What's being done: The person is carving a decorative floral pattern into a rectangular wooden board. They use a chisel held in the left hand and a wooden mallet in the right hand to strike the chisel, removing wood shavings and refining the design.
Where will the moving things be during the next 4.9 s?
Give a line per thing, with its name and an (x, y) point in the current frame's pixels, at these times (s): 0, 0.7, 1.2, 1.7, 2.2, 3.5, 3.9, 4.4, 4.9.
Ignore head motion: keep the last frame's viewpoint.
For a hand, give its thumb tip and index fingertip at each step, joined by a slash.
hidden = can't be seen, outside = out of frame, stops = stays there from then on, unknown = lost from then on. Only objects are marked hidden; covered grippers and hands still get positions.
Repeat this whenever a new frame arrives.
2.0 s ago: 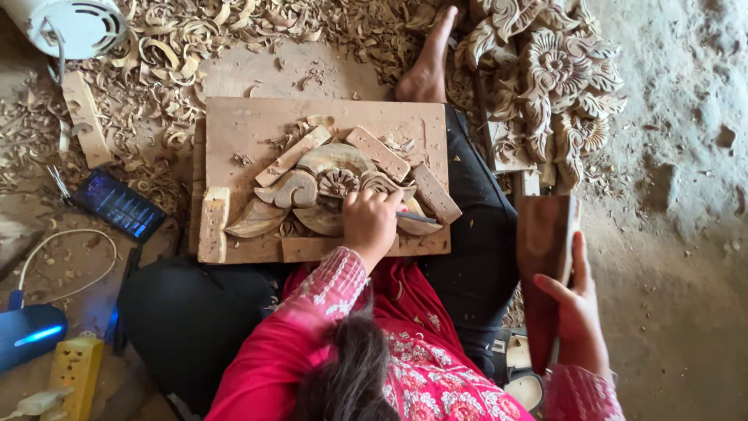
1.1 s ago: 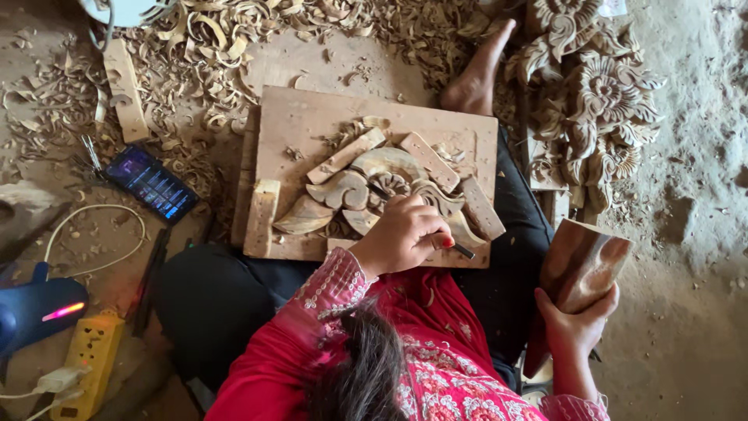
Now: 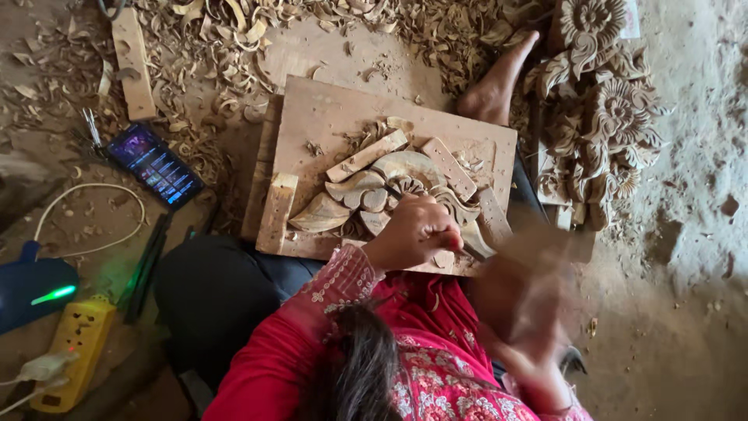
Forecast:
wooden mallet: (526, 292) (522, 244) (561, 209) (574, 127) (506, 113) (462, 95) (473, 107) (552, 104) (588, 166)
thin metal chisel: (437, 230) (427, 203) (435, 183) (424, 159) (404, 145) (382, 142) (392, 147) (395, 160) (405, 181)
left hand: (460, 239)/(446, 242) (471, 216)/(452, 217) (470, 184)/(459, 187) (450, 142)/(445, 150) (429, 122)/(429, 126) (401, 114)/(403, 117) (410, 125)/(410, 128) (418, 144)/(421, 147) (433, 170)/(429, 180)
right hand: (491, 334)/(559, 279) (511, 292)/(571, 229) (531, 244)/(566, 174) (541, 184)/(567, 106) (523, 138)/(534, 62) (480, 123)/(484, 41) (495, 128)/(501, 86) (517, 167)/(519, 117) (557, 207)/(557, 162)

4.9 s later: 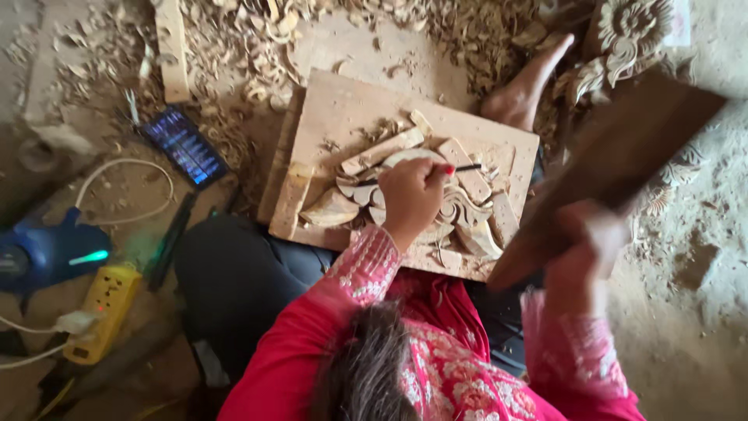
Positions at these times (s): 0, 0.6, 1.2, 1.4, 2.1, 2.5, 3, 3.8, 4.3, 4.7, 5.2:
wooden mallet: (608, 170) (566, 237) (508, 263) (491, 278) (456, 300) (464, 290) (466, 292) (465, 287) (532, 182) (471, 32) (487, 52)
thin metal chisel: (418, 175) (410, 197) (378, 198) (324, 167) (289, 137) (330, 172) (272, 113) (353, 136) (379, 131) (383, 128) (408, 130)
left hand: (447, 166)/(443, 175) (441, 203)/(436, 206) (398, 204)/(399, 197) (342, 173)/(336, 165) (309, 139)/(295, 136) (336, 170)/(336, 170) (301, 120)/(293, 122) (379, 152)/(368, 150) (396, 150)/(384, 147) (397, 150)/(389, 147) (412, 154)/(403, 148)
right hand: (570, 210)/(575, 164) (519, 285)/(568, 219) (489, 300)/(537, 246) (477, 321)/(529, 269) (456, 345)/(487, 283) (464, 337)/(498, 274) (463, 336)/(500, 273) (461, 333)/(498, 273) (521, 214)/(582, 162) (454, 69)/(478, 3) (503, 89)/(518, 23)

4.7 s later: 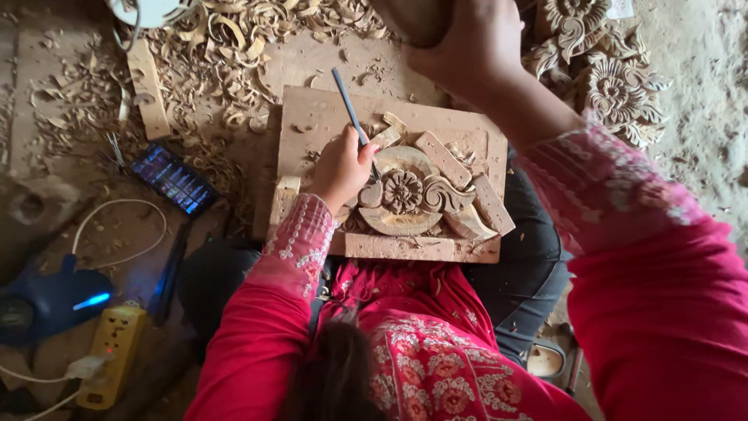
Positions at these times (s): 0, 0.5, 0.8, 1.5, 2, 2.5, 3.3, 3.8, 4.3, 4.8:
wooden mallet: (418, 19) (440, 36) (475, 24) (543, 53) (541, 82) (523, 144) (573, 188) (547, 201) (517, 229) (518, 248)
thin metal chisel: (356, 125) (381, 123) (390, 122) (408, 123) (422, 143) (435, 160) (424, 186) (421, 188) (417, 198) (415, 216)
left hand: (374, 144)/(365, 142) (389, 146)/(379, 141) (396, 148)/(385, 140) (397, 156)/(395, 142) (395, 171)/(401, 158) (403, 168)/(408, 164) (461, 179)/(457, 181) (456, 179)/(454, 185) (457, 195)/(451, 201) (440, 224)/(442, 226)
right hand: (410, 57)/outside (462, 68)/(464, 3) (469, 67)/outside (508, 86)/(567, 17) (517, 136)/(568, 79) (523, 177)/(588, 129) (528, 242)/(592, 168) (519, 248)/(567, 175) (501, 263)/(558, 190) (496, 294)/(561, 232)

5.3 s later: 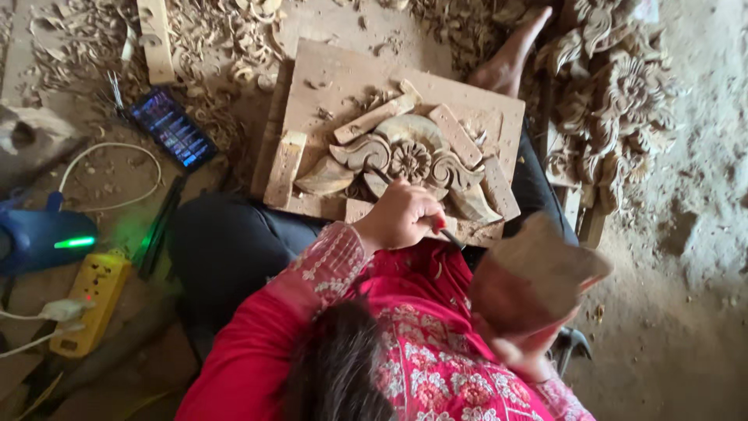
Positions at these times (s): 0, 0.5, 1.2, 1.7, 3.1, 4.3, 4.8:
wooden mallet: (532, 287) (462, 305) (486, 243) (482, 240) (575, 111) (540, 48) (511, 27)
thin metal chisel: (423, 216) (408, 224) (427, 225) (435, 173) (442, 122) (412, 101) (396, 94)
left hand: (436, 229)/(435, 230) (417, 240)/(416, 241) (463, 255)/(455, 239) (472, 178)/(465, 184) (473, 105)/(468, 114) (407, 120)/(399, 112) (397, 113)/(389, 108)
right hand: (470, 322)/(517, 275) (481, 315)/(484, 277) (468, 281)/(518, 232) (465, 277)/(511, 231) (523, 155)/(581, 121) (511, 79)/(568, 16) (489, 56)/outside

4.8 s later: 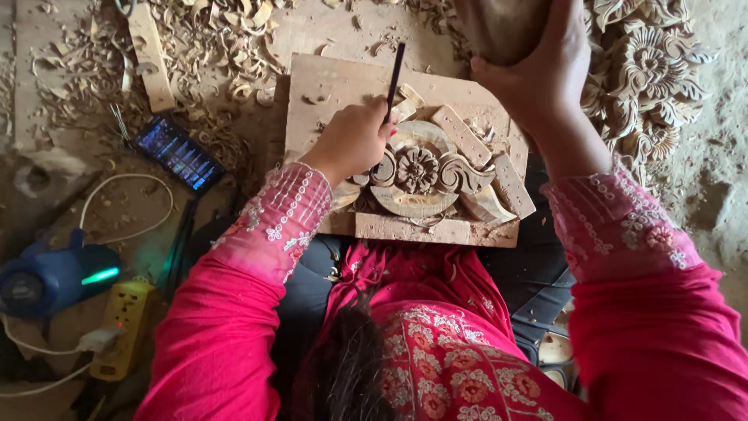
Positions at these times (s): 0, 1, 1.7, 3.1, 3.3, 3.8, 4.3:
wooden mallet: (508, 29) (405, 62) (502, 236) (610, 143) (574, 118) (523, 94) (493, 100)
thin metal chisel: (389, 105) (314, 139) (435, 223) (437, 153) (435, 143) (419, 125) (412, 129)
left hand: (392, 126)/(384, 120) (327, 129)/(329, 138) (471, 234)/(462, 230) (478, 141)/(459, 155) (470, 123)/(457, 136) (448, 95)/(444, 105) (435, 108)/(434, 115)
right hand: (486, 60)/outside (422, 116)/(445, 34) (485, 281)/(539, 228) (554, 197)/(587, 121) (549, 168)/(593, 68) (533, 122)/(534, 26) (502, 130)/(505, 39)

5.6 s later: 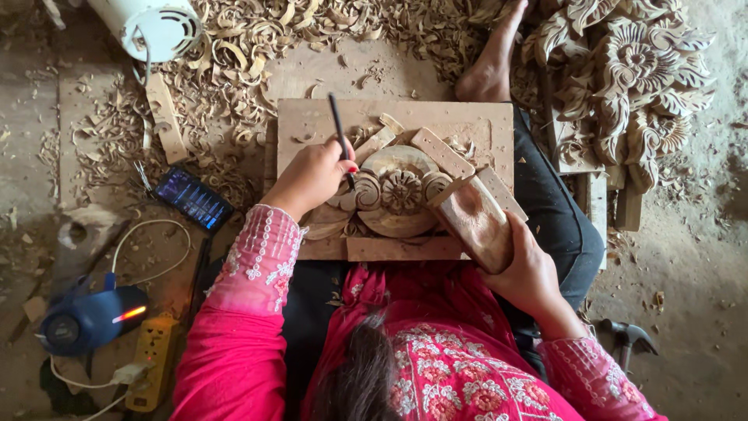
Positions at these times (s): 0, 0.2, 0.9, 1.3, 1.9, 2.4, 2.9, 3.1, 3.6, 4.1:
wooden mallet: (477, 222) (494, 191) (441, 57) (475, 11) (485, 49) (477, 141) (501, 192) (490, 216) (493, 214) (507, 165)
thin metal chisel: (342, 143) (367, 144) (368, 141) (355, 142) (377, 146) (400, 166) (300, 149) (355, 187) (388, 202) (391, 183)
left hand: (353, 162)/(348, 158) (370, 164)/(363, 164) (367, 160)/(364, 145) (362, 164)/(358, 154) (367, 172)/(365, 163) (372, 182)/(372, 184) (292, 169)/(291, 167) (359, 208)/(357, 200) (420, 198)/(420, 198) (416, 166)/(404, 190)
right hand: (477, 271)/(509, 211) (489, 234)/(530, 175) (456, 87)/(479, 21) (447, 63)/(452, 21) (471, 118)/(511, 58) (482, 185)/(518, 121) (495, 243)/(537, 181) (487, 261)/(525, 201) (489, 259)/(529, 197) (484, 214)/(529, 126)

